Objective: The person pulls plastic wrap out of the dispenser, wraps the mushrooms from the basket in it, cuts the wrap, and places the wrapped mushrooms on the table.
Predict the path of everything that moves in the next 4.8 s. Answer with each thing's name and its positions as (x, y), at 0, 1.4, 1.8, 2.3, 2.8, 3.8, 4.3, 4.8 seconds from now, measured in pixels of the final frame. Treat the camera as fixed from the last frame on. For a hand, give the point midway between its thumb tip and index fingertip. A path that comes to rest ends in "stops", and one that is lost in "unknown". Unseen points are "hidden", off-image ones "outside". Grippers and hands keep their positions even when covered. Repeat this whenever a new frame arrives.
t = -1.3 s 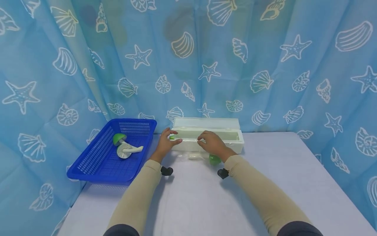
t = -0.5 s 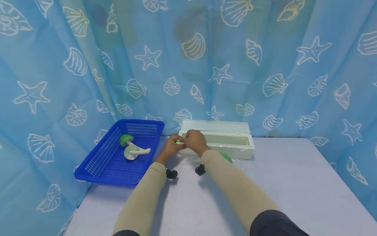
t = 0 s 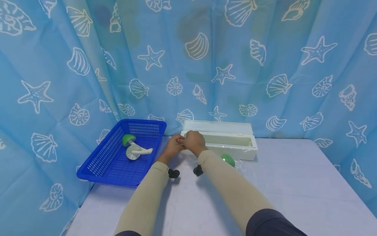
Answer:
green-capped mushroom with white stem: (226, 159) (226, 159) (226, 159) (226, 159) (226, 159) (226, 159) (236, 167) (238, 165)
clear plastic wrap sheet: (230, 159) (230, 159) (230, 159) (230, 159) (230, 159) (218, 159) stops
left hand: (190, 143) (190, 143) (191, 143) (191, 143) (191, 143) (194, 145) (193, 147) (201, 165)
right hand: (186, 142) (192, 140) (208, 141) (238, 144) (250, 145) (236, 151) (230, 155) (233, 156)

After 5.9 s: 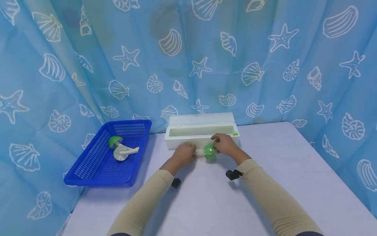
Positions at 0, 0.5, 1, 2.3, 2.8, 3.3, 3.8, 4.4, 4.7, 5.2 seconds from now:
green-capped mushroom with white stem: (206, 152) (204, 150) (208, 150) (213, 154) (213, 154) (214, 156) (213, 157) (210, 156) stops
clear plastic wrap sheet: (204, 152) (206, 150) (207, 151) (212, 154) (211, 155) stops
left hand: (197, 152) (197, 151) (201, 154) (207, 157) (209, 158) (203, 160) (208, 168) (208, 165) stops
right hand: (214, 139) (223, 138) (219, 139) (217, 137) (218, 139) (217, 141) (215, 141) (211, 141) (214, 138) (214, 139)

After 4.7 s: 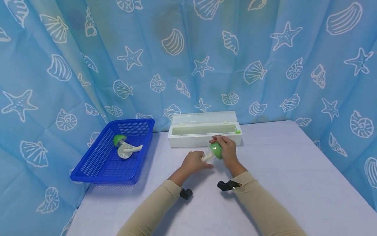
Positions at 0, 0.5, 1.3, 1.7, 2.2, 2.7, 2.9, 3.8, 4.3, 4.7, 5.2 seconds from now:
green-capped mushroom with white stem: (212, 153) (213, 153) (217, 154) (216, 149) (214, 139) (217, 137) (222, 137) (259, 137) (278, 139) (286, 142) (284, 144)
clear plastic wrap sheet: (211, 154) (212, 154) (216, 155) (215, 150) (214, 139) (217, 138) (222, 138) (259, 138) (279, 139) (286, 143) (285, 144)
left hand: (211, 162) (210, 162) (206, 163) (205, 159) (212, 157) (210, 162) (203, 161) (172, 141) (172, 136) stops
right hand: (217, 136) (217, 138) (222, 136) (230, 133) (216, 142) (219, 140) (224, 139) (262, 137) (282, 138) (289, 143) (288, 144)

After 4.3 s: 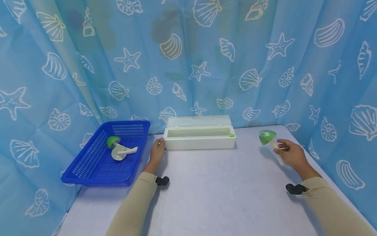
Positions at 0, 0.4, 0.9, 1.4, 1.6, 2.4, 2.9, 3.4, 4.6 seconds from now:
small green cutter slider: (232, 135) (232, 135) (232, 135) (232, 135) (232, 135) (211, 136) (176, 138) (165, 140) hidden
left hand: (167, 138) (168, 139) (169, 139) (169, 139) (169, 139) (168, 139) (167, 139) (167, 140) (178, 133)
right hand: (274, 143) (281, 148) (280, 149) (267, 137) (251, 134) (215, 137) (182, 142) (167, 148) (227, 132)

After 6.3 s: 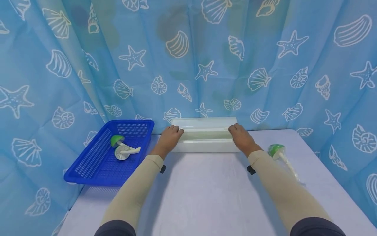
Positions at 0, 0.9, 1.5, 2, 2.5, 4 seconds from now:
clear plastic wrap sheet: (205, 132) (205, 126) (205, 123) (205, 121) (205, 117) (207, 124)
left hand: (183, 132) (179, 120) (178, 114) (177, 109) (175, 105) (175, 114)
right hand: (232, 130) (236, 117) (235, 111) (236, 106) (237, 100) (243, 106)

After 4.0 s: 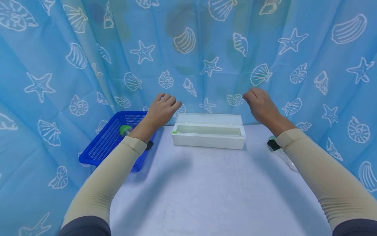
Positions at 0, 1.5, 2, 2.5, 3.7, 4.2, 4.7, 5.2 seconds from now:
clear plastic wrap sheet: (210, 116) (210, 150) (209, 160) stops
left hand: (181, 105) (179, 164) (180, 178) (181, 181) (176, 131) stops
right hand: (245, 99) (246, 168) (241, 184) (240, 187) (248, 135) (246, 131) stops

